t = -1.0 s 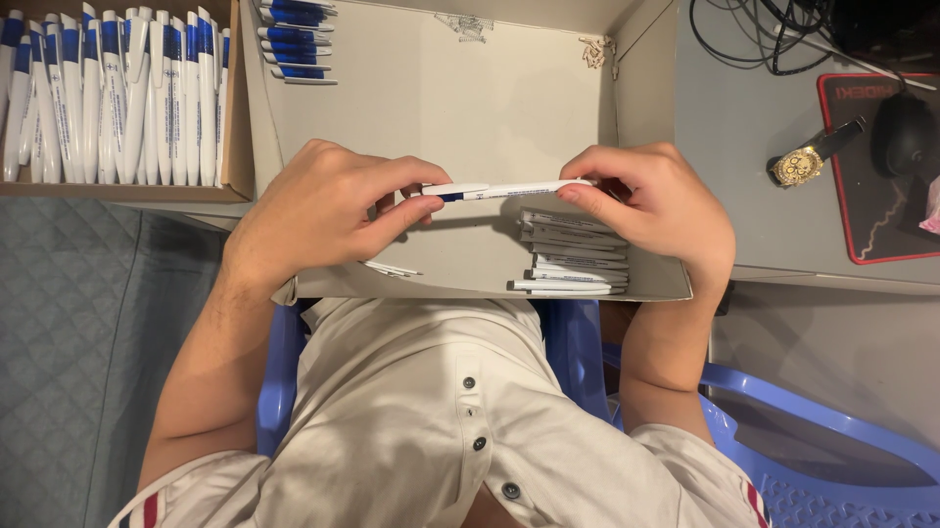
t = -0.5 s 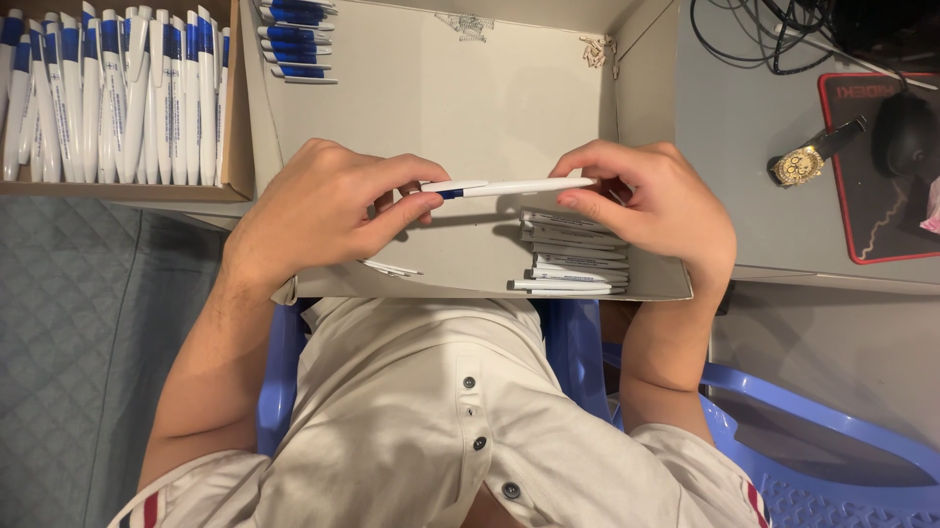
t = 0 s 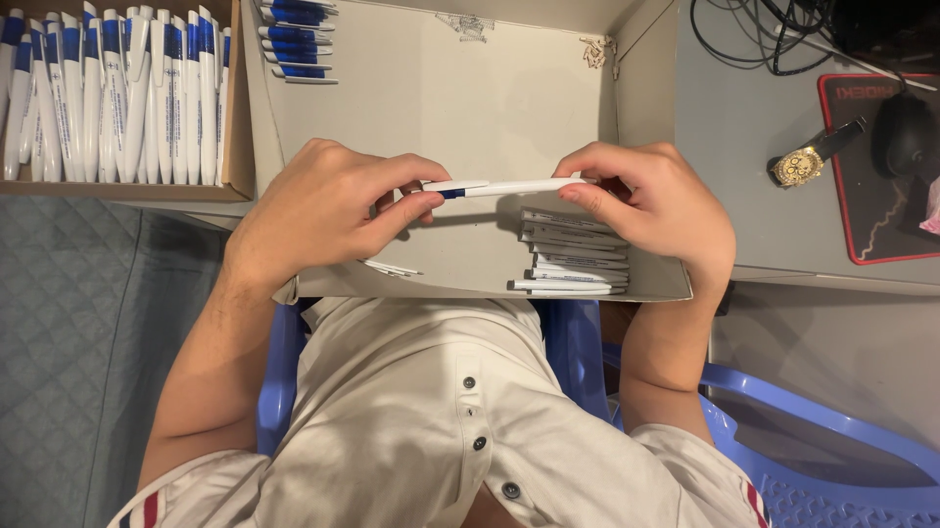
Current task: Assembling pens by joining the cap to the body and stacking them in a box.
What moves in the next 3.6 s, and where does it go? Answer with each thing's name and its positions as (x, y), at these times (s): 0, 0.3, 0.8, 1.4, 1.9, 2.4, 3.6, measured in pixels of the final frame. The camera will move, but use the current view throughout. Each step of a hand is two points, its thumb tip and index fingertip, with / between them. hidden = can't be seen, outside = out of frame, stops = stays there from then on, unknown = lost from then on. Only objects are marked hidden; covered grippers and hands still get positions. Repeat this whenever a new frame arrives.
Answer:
blue and white pen cap with clip: (454, 189) (454, 188) (452, 185) (453, 186) (454, 187) (455, 186) (420, 126)
white pen barrel: (529, 185) (530, 183) (529, 181) (530, 182) (531, 182) (534, 181) (569, 128)
left hand: (434, 193)/(441, 193) (432, 193)/(442, 191) (432, 189)/(442, 184) (433, 190)/(442, 188) (433, 193)/(443, 188) (432, 194)/(442, 185) (403, 130)/(418, 119)
right hand: (565, 189)/(562, 188) (563, 189)/(560, 184) (564, 194)/(551, 181) (566, 187)/(565, 182) (571, 183)/(562, 190) (567, 187)/(568, 181) (617, 131)/(610, 155)

